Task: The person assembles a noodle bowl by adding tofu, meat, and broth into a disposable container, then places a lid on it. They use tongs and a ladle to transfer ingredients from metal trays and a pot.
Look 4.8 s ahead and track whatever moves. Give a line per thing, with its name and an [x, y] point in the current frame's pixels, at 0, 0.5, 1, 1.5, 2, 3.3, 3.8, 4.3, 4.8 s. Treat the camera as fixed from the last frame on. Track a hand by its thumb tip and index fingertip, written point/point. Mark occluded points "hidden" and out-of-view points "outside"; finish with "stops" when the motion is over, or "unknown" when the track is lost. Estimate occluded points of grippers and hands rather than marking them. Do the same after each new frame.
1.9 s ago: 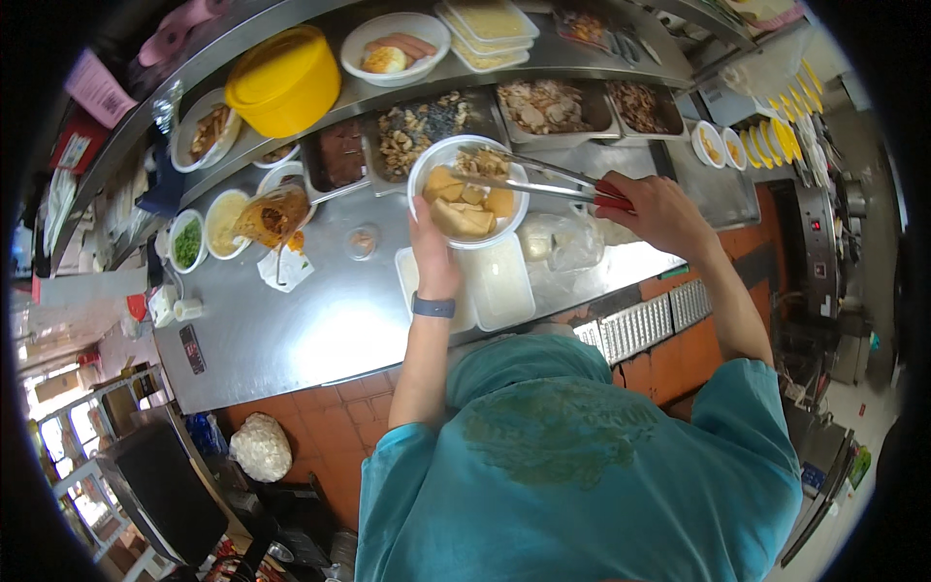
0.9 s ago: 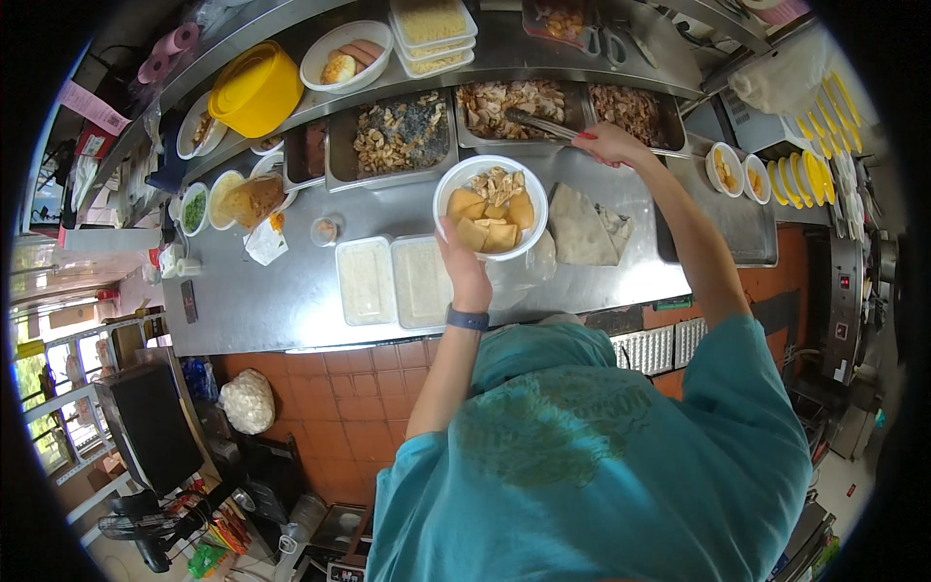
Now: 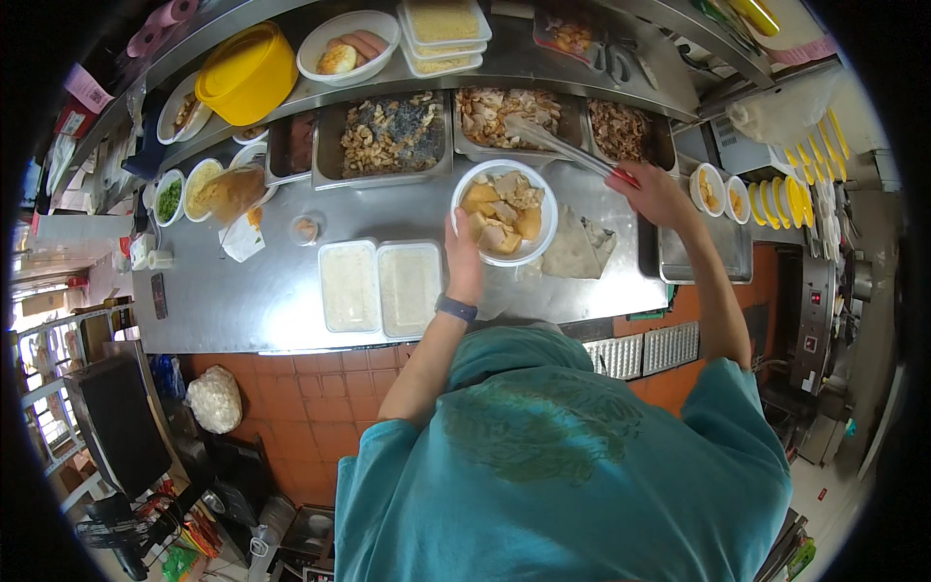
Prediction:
white disposable bowl: [503, 212] [507, 215] [503, 201] [517, 222] [529, 221] [542, 223] [582, 233] [600, 212] [595, 223]
red-handled metal tongs: [575, 153] [531, 134] [601, 202] [578, 241] [620, 234] [659, 153] [624, 146] [656, 214] [650, 223]
left hand: [453, 212]/[468, 203] [458, 215]/[474, 208] [458, 198]/[469, 193] [474, 211]/[484, 204] [486, 220]/[489, 207] [506, 227]/[500, 217] [548, 229]/[553, 220] [567, 201]/[572, 197] [568, 210]/[567, 207]
right hand: [606, 180]/[616, 185] [555, 150]/[571, 149] [648, 239]/[655, 240] [616, 277]/[631, 262] [666, 265]/[674, 253] [677, 179]/[692, 169] [635, 165]/[646, 164] [675, 242]/[680, 251] [670, 251]/[678, 247]

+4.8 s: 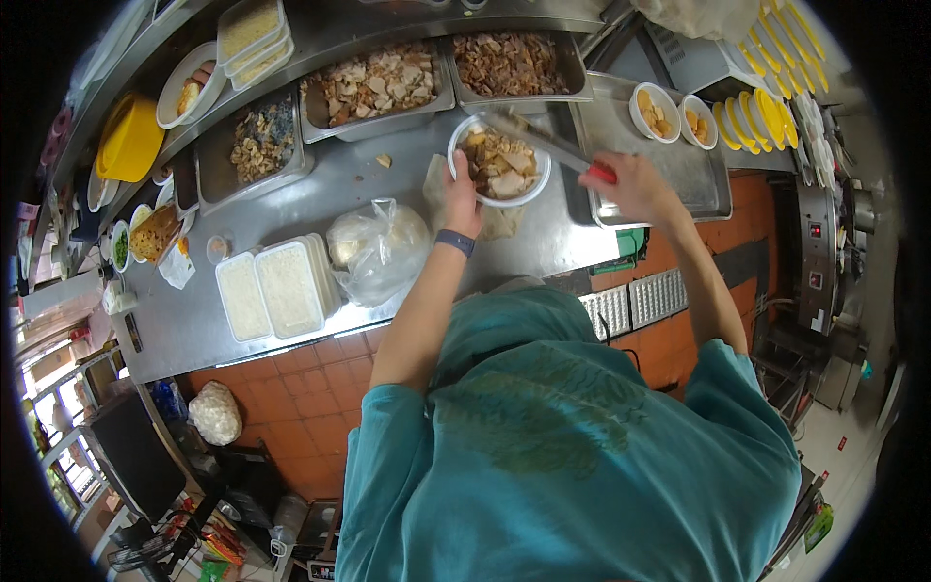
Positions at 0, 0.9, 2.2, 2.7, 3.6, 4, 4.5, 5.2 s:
white disposable bowl: [499, 160] [490, 155] [376, 382] [332, 506] [369, 568] [364, 571] [360, 572] [348, 574]
red-handled metal tongs: [553, 144] [567, 125] [444, 99] hidden hidden hidden hidden hidden
left hand: [457, 152]/[466, 150] [441, 153]/[457, 148] [346, 417]/[353, 380] [345, 527]/[339, 513] [382, 576]/[384, 567] [374, 576]/[376, 570] [374, 577]/[373, 570] [365, 580]/[362, 574]
right hand: [585, 172]/[601, 167] [603, 161]/[617, 173] [435, 128]/[432, 119] [302, 493]/[304, 488] outside outside outside outside

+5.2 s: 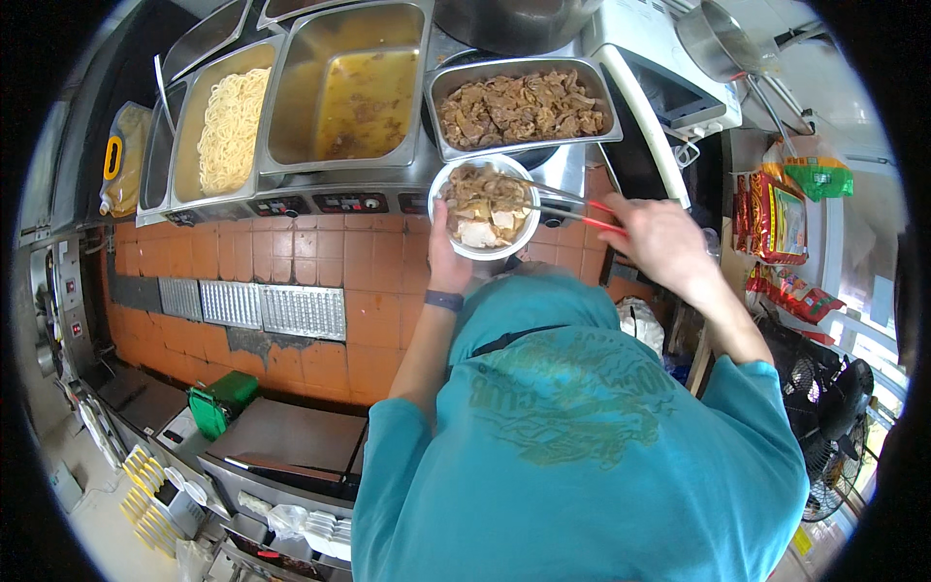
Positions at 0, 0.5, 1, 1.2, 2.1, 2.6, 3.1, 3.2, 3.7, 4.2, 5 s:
white disposable bowl: [484, 207] [476, 209] [474, 206] [475, 203] [466, 202] [435, 229] [473, 169] [482, 157] [495, 97] [485, 63] outside
red-handled metal tongs: [560, 205] [566, 205] [568, 115] [571, 120] [578, 164] [553, 115] stops
left hand: [439, 202]/[460, 189] [432, 205]/[447, 194] [429, 199]/[450, 188] [431, 194]/[452, 183] [420, 194]/[442, 180] [381, 227]/[408, 206] [405, 173]/[423, 154] [418, 157]/[431, 142] [437, 99]/[449, 88] [402, 68]/[433, 54] outside
right hand: [613, 237]/[623, 211] [618, 239]/[624, 209] [609, 143]/[623, 130] [606, 146]/[615, 127] [629, 208]/[642, 188] [599, 130]/[600, 106] outside outside outside outside outside/[786, 8]

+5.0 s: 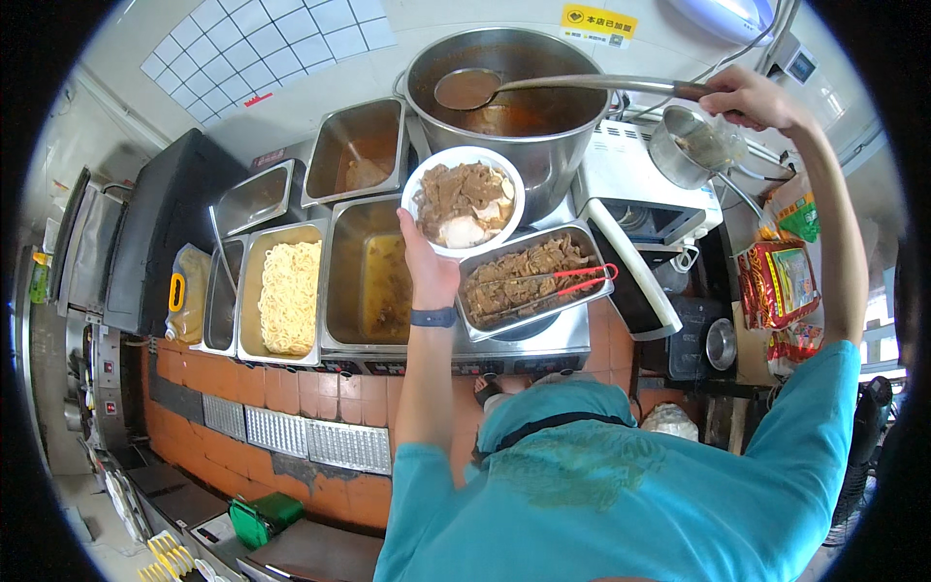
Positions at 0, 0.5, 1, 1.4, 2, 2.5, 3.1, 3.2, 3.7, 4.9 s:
white disposable bowl: [463, 201] [463, 192] [453, 203] [447, 200] [451, 206] [464, 226] [467, 200] [468, 201] [458, 219] [409, 465]
large wooden-handled ladle: [582, 83] [623, 94] [630, 133] [624, 133] [605, 84] [560, 106] [630, 82] [642, 103] [627, 171] hidden
left hand: [399, 210]/[426, 192] [397, 195]/[429, 179] [384, 193]/[421, 176] [379, 194]/[417, 176] [388, 211]/[418, 191] [403, 226]/[430, 210] [404, 198]/[436, 186] [401, 197]/[436, 182] [393, 211]/[425, 196] [389, 510]/[384, 478]
right hand: [705, 100]/[717, 111] [802, 144]/[806, 135] [807, 197]/[812, 159] [810, 212]/[809, 171] [728, 148]/[732, 138] [637, 102]/[637, 98] [788, 147]/[787, 130] [808, 179]/[816, 152] [805, 300]/[814, 257] unknown

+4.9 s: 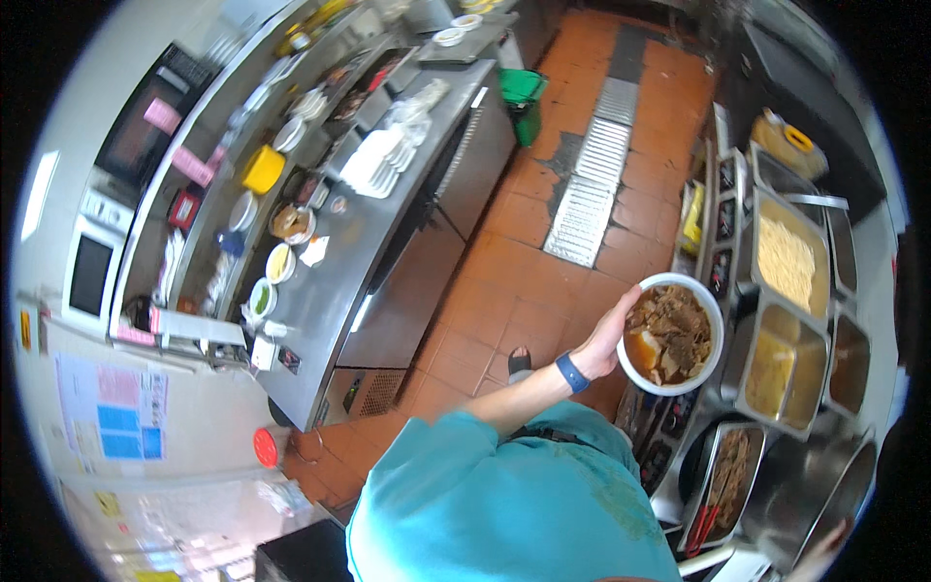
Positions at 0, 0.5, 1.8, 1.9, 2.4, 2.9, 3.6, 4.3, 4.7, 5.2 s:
white disposable bowl: [669, 333] [508, 259] [341, 278] [338, 277] [341, 276] [334, 274] [319, 260] [321, 250] stops
small metal sauce ladle: hidden hidden [308, 223] [308, 223] [303, 224] [306, 218] [304, 214] [297, 205] [294, 208] [325, 230]
left hand: [633, 287]/[656, 294] [464, 240]/[489, 237] [345, 321]/[351, 321] [341, 306]/[349, 305] [345, 295]/[345, 298] [337, 293]/[335, 294] [322, 280]/[321, 282] [323, 269]/[322, 270] stops

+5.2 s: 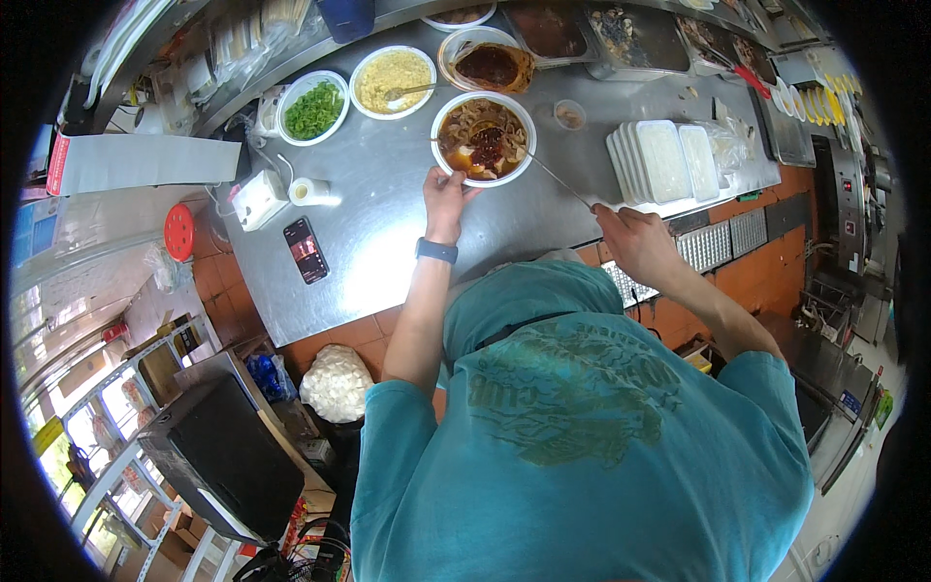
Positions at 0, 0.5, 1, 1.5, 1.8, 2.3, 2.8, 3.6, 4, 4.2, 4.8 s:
white disposable bowl: [483, 138] [484, 134] [490, 156] [506, 191] [539, 194] [642, 273] [732, 309] [774, 202] [757, 179] [760, 193] [782, 250]
small metal sauce ladle: [545, 169] [552, 129] [528, 76] [528, 90] [514, 106] hidden hidden hidden hidden hidden hidden
narrow steel food pan: hidden hidden hidden hidden hidden [717, 510] [717, 510] [717, 510] [717, 510] [717, 510] [692, 513]
left hand: [461, 172]/[457, 171] [461, 167]/[456, 166] [457, 186]/[454, 184] [477, 219]/[475, 214] [492, 228]/[492, 217] [520, 239]/[521, 225] [629, 263]/[630, 254] [707, 180]/[705, 174] [708, 166]/[704, 169] [705, 175]/[702, 178] [698, 320]/[691, 323]
right hand: [608, 231]/[601, 209] [643, 164]/[624, 170] [568, 86]/[553, 92] [572, 111]/[556, 111] [626, 225]/[615, 217] [581, 368]/[574, 371] [626, 381]/[620, 378] [637, 404]/[631, 403] [694, 438]/[690, 434] [697, 499]/[694, 496] [674, 540]/[671, 537]

